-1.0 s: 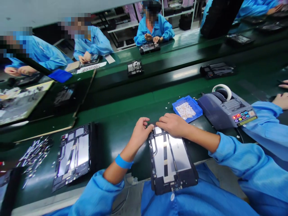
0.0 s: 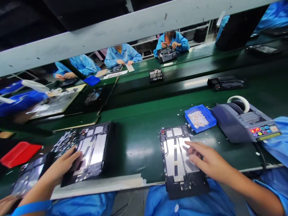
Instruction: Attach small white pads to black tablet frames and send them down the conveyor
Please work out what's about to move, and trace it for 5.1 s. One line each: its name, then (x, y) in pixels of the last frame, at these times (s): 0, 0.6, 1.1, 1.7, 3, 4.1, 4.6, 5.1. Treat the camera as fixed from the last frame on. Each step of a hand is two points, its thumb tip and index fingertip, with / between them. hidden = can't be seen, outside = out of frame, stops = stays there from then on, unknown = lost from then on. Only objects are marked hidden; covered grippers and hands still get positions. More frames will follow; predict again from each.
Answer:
left hand: (84, 144)/(77, 146) (162, 131)/(169, 130) (161, 136)/(163, 137) (167, 135)/(168, 130) (161, 136)/(163, 137) (163, 136)/(163, 136) (163, 135)/(162, 135) (164, 137)/(166, 136)
right hand: (191, 157)/(184, 146) (194, 149)/(187, 142) (166, 133)/(164, 134) (172, 126)/(168, 125) (165, 134)/(164, 135) (167, 134)/(167, 136) (193, 123)/(192, 125) (170, 135)/(169, 138)

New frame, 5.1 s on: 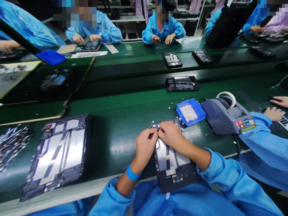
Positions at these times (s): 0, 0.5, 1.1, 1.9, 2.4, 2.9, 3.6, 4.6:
black tablet frame with silver panels: (173, 155) (173, 154) (174, 154) (174, 153) (173, 154) (168, 148) (174, 158) (172, 155)
left hand: (155, 133)/(158, 131) (155, 131)/(154, 131) (146, 131)/(149, 128) (149, 132)/(154, 127) (153, 124)/(154, 124) (158, 120)/(153, 121) (171, 132)/(168, 132) (152, 128)/(153, 130)
right hand: (162, 129)/(160, 133) (191, 111)/(191, 114) (158, 124)/(160, 128) (159, 125)/(157, 125) (171, 127)/(163, 126) (248, 129)/(247, 132) (169, 133)/(169, 138) (163, 126)/(159, 125)

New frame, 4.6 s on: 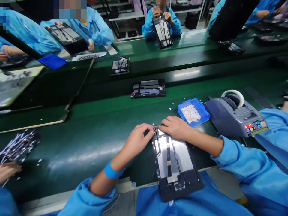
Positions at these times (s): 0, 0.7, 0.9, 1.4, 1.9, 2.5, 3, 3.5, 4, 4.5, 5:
black tablet frame with silver panels: (174, 161) (173, 162) (174, 161) (173, 161) (173, 161) (172, 158) (171, 153) (122, 157) (65, 161) stops
left hand: (152, 132)/(153, 134) (157, 126)/(156, 130) (156, 126)/(156, 130) (156, 127)/(156, 130) (155, 127)/(155, 127) (157, 129)/(155, 123) (161, 166)/(154, 148) unknown
right hand: (164, 130)/(159, 128) (165, 128)/(160, 127) (165, 128)/(161, 127) (166, 128)/(161, 127) (165, 129)/(161, 128) (165, 127)/(161, 127) (189, 164)/(184, 151) (184, 167)/(180, 148) (187, 164)/(181, 150) (163, 133)/(160, 134) (156, 132)/(154, 134)

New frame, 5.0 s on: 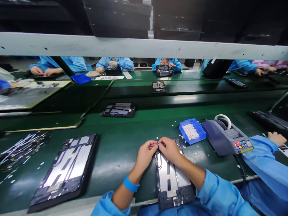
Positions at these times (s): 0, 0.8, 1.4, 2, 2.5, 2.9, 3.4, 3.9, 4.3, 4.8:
black tablet frame with silver panels: (174, 174) (171, 171) (170, 168) (172, 166) (173, 168) stops
left hand: (157, 145)/(157, 144) (157, 148)/(159, 150) (158, 148)/(158, 151) (157, 147)/(157, 149) (157, 147)/(157, 149) (157, 149)/(157, 150) (156, 147)/(156, 148) (152, 149)/(155, 146) (148, 144)/(154, 137) (151, 149)/(156, 145)
right hand: (161, 144)/(158, 145) (160, 147)/(159, 148) (160, 147)/(159, 148) (185, 133)/(184, 137) (160, 147)/(160, 151) (162, 147)/(161, 150) (191, 130)/(191, 135) (162, 142)/(163, 147) stops

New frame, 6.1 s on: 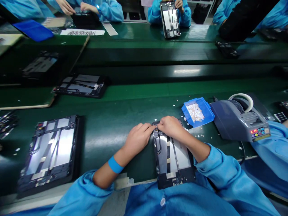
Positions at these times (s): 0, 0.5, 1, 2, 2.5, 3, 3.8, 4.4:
black tablet frame with silver panels: (173, 154) (173, 154) (172, 156) (169, 151) (171, 149) (174, 147) (173, 157) (173, 155)
right hand: (159, 125)/(160, 129) (162, 131)/(156, 130) (166, 127)/(160, 126) (176, 126)/(170, 120) unknown

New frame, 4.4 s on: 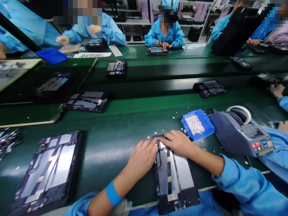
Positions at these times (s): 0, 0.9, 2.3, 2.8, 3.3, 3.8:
left hand: (154, 151)/(156, 150) (154, 150)/(156, 150) (158, 138)/(158, 141) (157, 139)/(156, 137) (153, 148)/(158, 141) (154, 151)/(161, 142)

